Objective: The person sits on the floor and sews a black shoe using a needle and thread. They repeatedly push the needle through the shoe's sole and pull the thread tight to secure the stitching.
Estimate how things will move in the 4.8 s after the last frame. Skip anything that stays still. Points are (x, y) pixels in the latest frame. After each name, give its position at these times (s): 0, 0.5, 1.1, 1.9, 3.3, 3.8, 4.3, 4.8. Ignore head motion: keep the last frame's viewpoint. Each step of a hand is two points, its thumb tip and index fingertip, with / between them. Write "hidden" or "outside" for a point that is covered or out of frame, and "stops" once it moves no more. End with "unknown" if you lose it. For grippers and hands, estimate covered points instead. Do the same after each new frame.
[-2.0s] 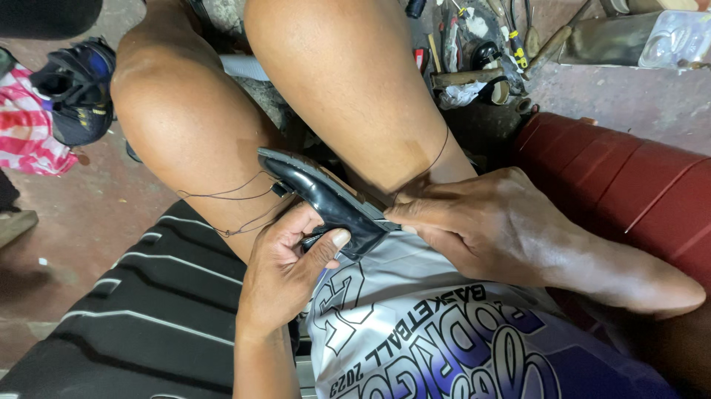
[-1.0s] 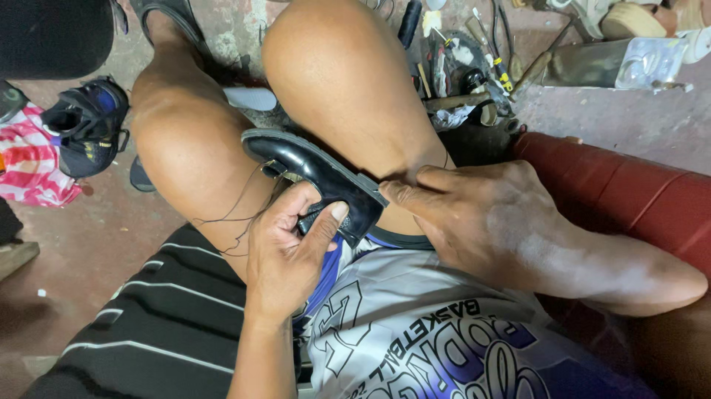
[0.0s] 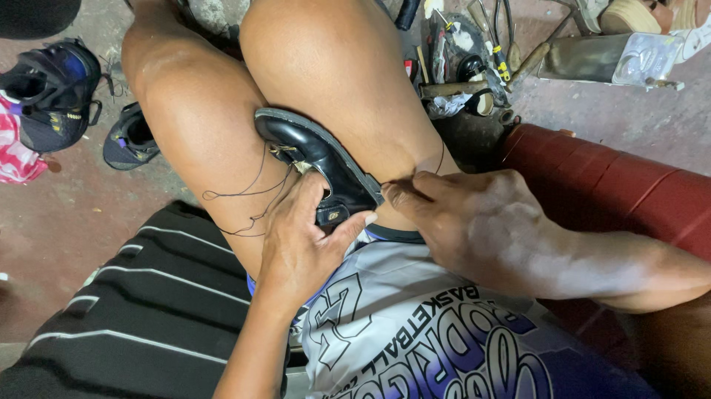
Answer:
black strap shoe: (323, 168) (325, 167) (322, 172) (330, 196) (330, 196) (330, 196) (330, 196) (347, 216)
stitching awl needle: (393, 195) (392, 197) (387, 199) (425, 200) (424, 200) (429, 194) (422, 199) (417, 220)
black thread: (244, 194) (244, 194) (244, 194) (253, 201) (223, 146) (285, 227) (282, 249) (231, 211)
left hand: (370, 214)/(342, 190) (368, 210)/(347, 184) (366, 221)/(335, 194) (268, 252)/(245, 227) outside (292, 234)/(260, 204) (259, 236)/(273, 249) (341, 221)/(342, 218)
right hand: (427, 218)/(395, 185) (412, 209)/(400, 194) (391, 203)/(400, 194) (412, 209)/(412, 200) (404, 211)/(409, 202) (408, 205)/(413, 196) (408, 209)/(405, 201) (421, 219)/(415, 219)

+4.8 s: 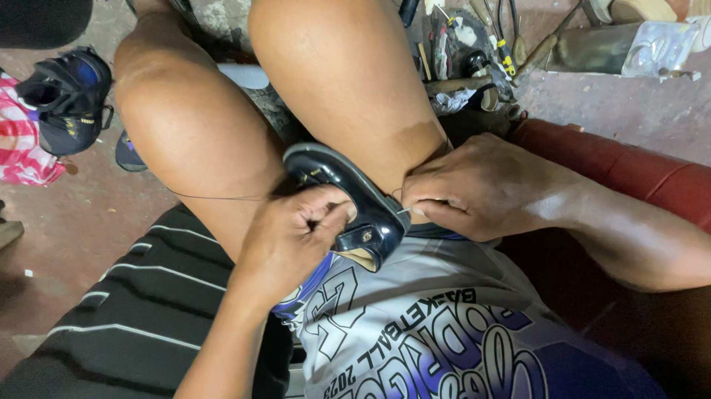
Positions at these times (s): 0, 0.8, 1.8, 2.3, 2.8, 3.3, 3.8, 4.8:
black strap shoe: (351, 204) (353, 212) (352, 214) (353, 212) (352, 211) (358, 213) (361, 208) (354, 184)
stitching awl needle: (420, 207) (411, 214) (406, 223) (405, 219) (406, 222) (415, 223) (436, 201) (455, 182)
black thread: (239, 198) (253, 200) (257, 205) (258, 203) (258, 204) (262, 205) (266, 208) (280, 199)
left hand: (345, 208)/(346, 206) (355, 228)/(358, 237) (357, 236)/(365, 235) (358, 236)/(364, 235) (369, 231)/(371, 231) (357, 234)/(363, 226) (361, 228)/(368, 223) (417, 205)/(412, 190)
right hand: (424, 206)/(418, 206) (421, 215)/(422, 210) (424, 227)/(410, 221) (417, 222)/(413, 216) (412, 226)/(412, 219) (431, 222)/(430, 212) (444, 213)/(425, 176) (443, 213)/(449, 197)

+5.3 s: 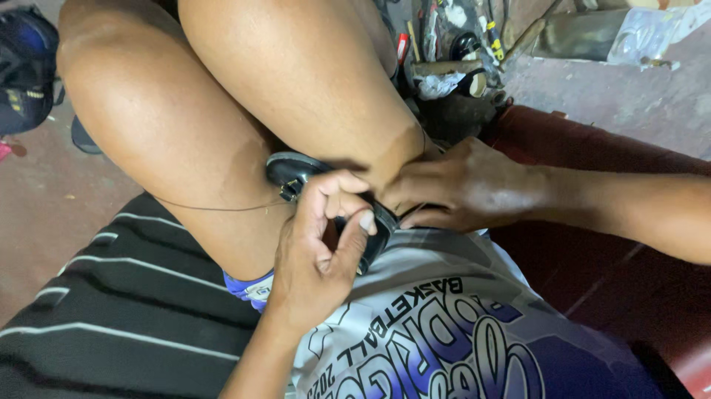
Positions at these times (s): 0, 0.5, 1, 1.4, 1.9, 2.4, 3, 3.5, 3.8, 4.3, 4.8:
stitching awl needle: (416, 208) (438, 171) (469, 99) (496, 37) (403, 206) (394, 206) (389, 204) (393, 215) (398, 209) (406, 201) (416, 187)
black thread: (235, 208) (218, 217) (222, 223) (226, 217) (193, 219) (198, 223) (236, 242) (191, 248) (204, 252) (219, 243) (214, 242)
left hand: (369, 217)/(361, 186) (386, 240)/(378, 175) (395, 248)/(327, 135) (398, 238)/(318, 133) (330, 227)/(302, 170) (307, 231)/(274, 256) (99, 254)/(101, 283) (318, 238)/(301, 228) (325, 225)/(297, 236) (317, 225)/(300, 241) (324, 234)/(321, 220)
right hand: (408, 229)/(395, 198) (435, 221)/(436, 213) (408, 222)/(393, 206) (411, 201)/(383, 182) (405, 225)/(373, 191) (374, 258)/(352, 186) (371, 255)/(351, 188) (371, 259)/(346, 191) (420, 243)/(390, 155) (395, 230)/(403, 189) (396, 194)/(405, 215)

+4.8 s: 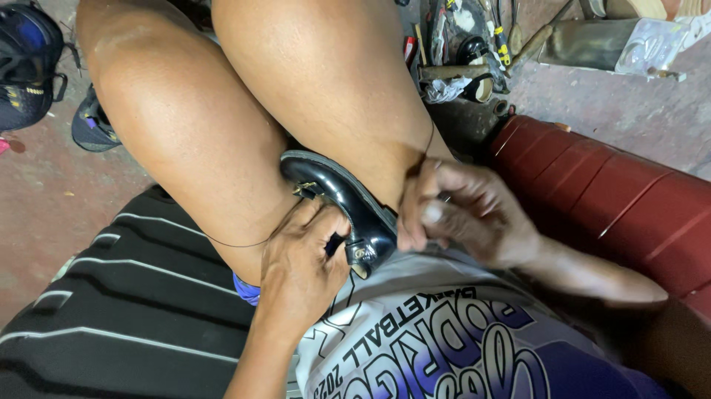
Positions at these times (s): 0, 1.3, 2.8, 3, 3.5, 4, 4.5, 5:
stitching awl needle: (442, 199) (420, 179) (393, 226) (393, 229) (380, 227) (391, 233) (397, 222) (383, 223)
left hand: (343, 241)/(342, 227) (368, 238)/(354, 251) (364, 237)/(353, 226) (362, 241)/(355, 225) (357, 239)/(352, 226) (360, 245)/(342, 220) (374, 241)/(362, 231) (370, 236)/(365, 224)
right hand: (422, 205)/(429, 226) (431, 191)/(414, 176) (414, 230)/(398, 222) (408, 236)/(393, 224) (395, 228)/(392, 226) (396, 229)/(405, 226) (397, 221)/(406, 215) (387, 224)/(394, 217)

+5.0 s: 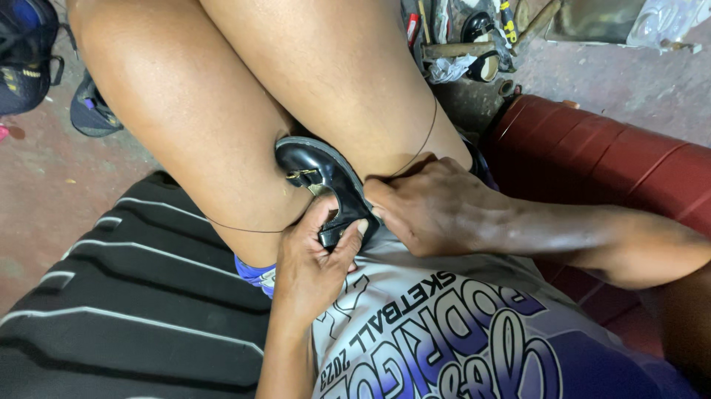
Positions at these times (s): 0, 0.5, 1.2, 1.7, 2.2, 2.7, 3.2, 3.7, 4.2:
black strap shoe: (332, 190) (349, 201) (349, 201) (348, 205) (351, 204) (356, 212) (354, 213) (365, 185) (354, 206)
stitching awl needle: (378, 211) (420, 194) (421, 203) (412, 205) (405, 209) (431, 190) (480, 167) (459, 207) (433, 211)
black thread: (249, 231) (237, 230) (219, 233) (230, 223) (236, 224) (239, 241) (241, 235) (285, 214) (243, 221)
left hand: (365, 224)/(359, 212) (175, 243)/(174, 248) (307, 230)/(322, 227) (357, 221)/(358, 223) (357, 223)/(363, 215) (362, 226)/(359, 226) (353, 238)/(343, 219) (426, 207)/(417, 199) (361, 227)/(351, 173)
right hand: (381, 212)/(388, 204) (422, 201)/(417, 192) (429, 209)/(411, 203) (417, 203)/(418, 200) (425, 203)/(412, 191) (436, 207)/(478, 160) (453, 197)/(492, 158) (470, 238)/(446, 200) (428, 227)/(425, 217)

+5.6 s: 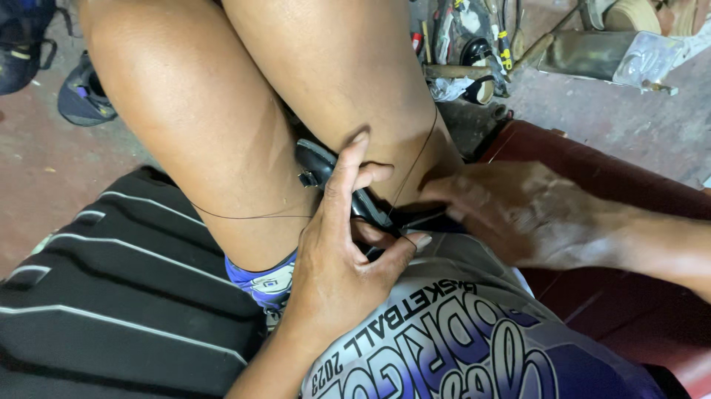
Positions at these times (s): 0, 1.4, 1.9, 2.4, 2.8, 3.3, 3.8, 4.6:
black strap shoe: (350, 195) (346, 199) (356, 203) (345, 210) (351, 209) (335, 213) (362, 199) (354, 190)
stitching awl needle: (432, 216) (416, 208) (425, 210) (418, 214) (417, 220) (410, 230) hidden hidden
black thread: (256, 217) (240, 231) (229, 195) (232, 231) (232, 202) (247, 259) hidden hidden
left hand: (418, 243)/(350, 127) (182, 227)/(174, 236) (354, 227)/(340, 213) (114, 237)/(96, 253) (347, 240)/(344, 218) (197, 241)/(198, 258) (299, 239)/(310, 216) (350, 216)/(348, 225)
right hand: (463, 207)/(427, 178) (388, 248)/(371, 189) (395, 256)/(373, 184) (389, 257)/(368, 184) (393, 258)/(373, 186) (392, 262)/(371, 199) (415, 248)/(394, 184) (394, 225)/(378, 125)

